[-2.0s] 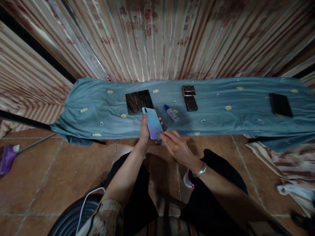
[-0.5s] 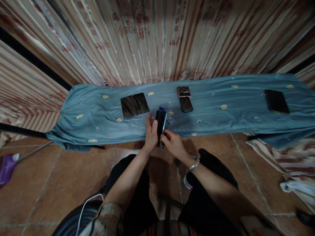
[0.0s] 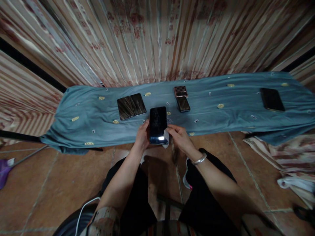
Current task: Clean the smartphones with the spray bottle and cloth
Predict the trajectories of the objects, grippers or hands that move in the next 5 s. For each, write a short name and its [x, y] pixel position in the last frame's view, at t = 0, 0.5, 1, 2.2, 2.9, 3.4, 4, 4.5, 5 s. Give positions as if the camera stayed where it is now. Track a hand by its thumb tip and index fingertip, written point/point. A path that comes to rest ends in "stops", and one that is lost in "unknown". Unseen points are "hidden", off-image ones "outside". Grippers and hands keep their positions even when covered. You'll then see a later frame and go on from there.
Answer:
blue gradient smartphone: [158, 125] [161, 127] [163, 133] [159, 128] [155, 127] [153, 127] [151, 126] [154, 128] [160, 132]
white cleaning cloth: [166, 137] [169, 128] [174, 127] [157, 133] [157, 137] [162, 134] [161, 133] [163, 135] [169, 130]
left hand: [151, 118]/[153, 120] [155, 121]/[157, 122] [160, 127]/[160, 124] [141, 120]/[158, 122] [138, 117]/[155, 117] [135, 117]/[153, 116] [133, 119]/[150, 114] [136, 119]/[153, 117] [144, 121]/[160, 122]
right hand: [165, 128]/[165, 132] [169, 122]/[167, 119] [174, 118]/[169, 114] [153, 146]/[147, 146] [155, 151]/[149, 151] [160, 150]/[153, 148] [164, 145]/[157, 145] [166, 140]/[161, 142] [171, 133]/[166, 134]

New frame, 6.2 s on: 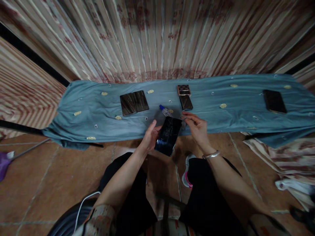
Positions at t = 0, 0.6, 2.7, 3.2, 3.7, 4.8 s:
blue gradient smartphone: [168, 136] [172, 120] hidden hidden [185, 95] [185, 95]
white cleaning cloth: [184, 122] [189, 134] [193, 112] [192, 113] [193, 110] [152, 126]
left hand: [156, 119]/[170, 127] [158, 111]/[172, 110] unknown
right hand: [185, 119]/[181, 119] [184, 123]/[183, 123] [192, 102]/[192, 105] [192, 103]/[191, 106] [194, 99]/[193, 101] [161, 113]/[161, 108]

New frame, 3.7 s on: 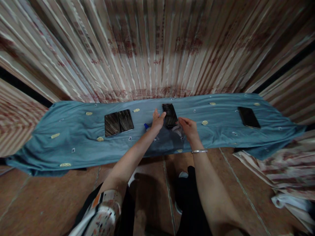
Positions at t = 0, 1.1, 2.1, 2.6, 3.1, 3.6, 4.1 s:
white cleaning cloth: [178, 128] [135, 149] [130, 138] [134, 136] stops
small clear spray bottle with blue top: [149, 128] [150, 132] [151, 140] [143, 139] [145, 139] stops
left hand: [166, 112]/[159, 108] [133, 142]/[131, 144] [125, 134]/[128, 134] [131, 131]/[134, 132] stops
right hand: [177, 119]/[177, 120] [147, 132]/[148, 127] [146, 134]/[145, 124] [140, 142]/[137, 130] [142, 141]/[140, 132] stops

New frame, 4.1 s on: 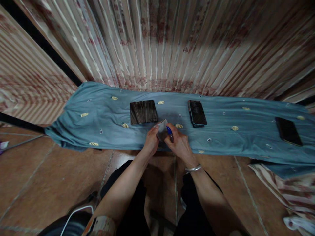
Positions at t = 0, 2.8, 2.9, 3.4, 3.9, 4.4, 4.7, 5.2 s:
white cleaning cloth: [162, 129] [167, 134] [167, 134] [166, 134] [182, 124] [176, 119] [169, 124] [180, 115]
small clear spray bottle with blue top: [171, 134] [179, 128] stops
dark green smartphone: [137, 113] hidden hidden [141, 111] [165, 125] [170, 137] [170, 129] [171, 136]
right hand: [168, 136]/[166, 124] [174, 133]/[175, 131] [174, 133]/[175, 131] [174, 132]/[175, 130] [189, 121]/[186, 123] [176, 128]/[172, 120] [167, 136]/[160, 128] [180, 125]/[175, 116]

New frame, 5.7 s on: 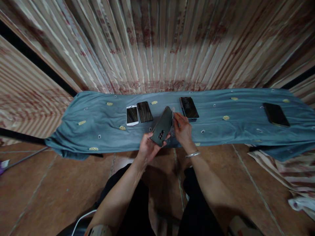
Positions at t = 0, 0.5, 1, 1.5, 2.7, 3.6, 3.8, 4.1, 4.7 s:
white cleaning cloth: [174, 114] [165, 114] [153, 124] [148, 133] [162, 115] [171, 116] [168, 119] [165, 121] [156, 125]
dark green smartphone: [162, 127] [160, 128] [158, 121] [150, 120] [159, 131] [157, 126] [154, 125] [152, 125] [147, 124]
left hand: [153, 133]/[161, 128] [154, 132]/[158, 129] [147, 126]/[154, 126] [140, 124]/[150, 123] [154, 131]/[160, 130] [149, 130]/[156, 126] [146, 129]/[153, 125] [143, 128]/[150, 125] [141, 128]/[146, 124]
right hand: [174, 119]/[171, 113] [166, 125]/[160, 116] [155, 136]/[146, 129] [152, 144]/[142, 139] [165, 125]/[159, 116] [170, 119]/[168, 111] [166, 121]/[165, 113] [164, 123]/[162, 116] [157, 132]/[151, 125]

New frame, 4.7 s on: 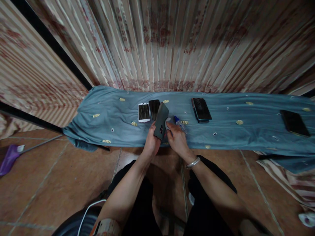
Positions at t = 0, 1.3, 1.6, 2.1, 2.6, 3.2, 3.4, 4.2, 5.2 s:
white cleaning cloth: [168, 123] [169, 115] [179, 108] [182, 114] [175, 121] [163, 128] [164, 126] [185, 128] [186, 129]
dark green smartphone: [161, 121] [168, 127] [172, 127] [169, 125] [163, 122] [157, 120] [158, 120] [173, 126] [173, 126]
left hand: [155, 124]/[159, 121] [162, 127]/[167, 124] [166, 129]/[171, 127] [160, 126]/[165, 125] [154, 124]/[159, 123] [150, 122]/[156, 122] [152, 123]/[158, 123] [173, 141]/[168, 122] [175, 141]/[164, 122]
right hand: [168, 130]/[163, 122] [173, 125]/[165, 116] [183, 121]/[176, 109] [183, 119]/[180, 111] [174, 124]/[173, 116] [166, 137]/[159, 128] [168, 135]/[160, 127] [187, 113]/[184, 122] [188, 113]/[190, 125]

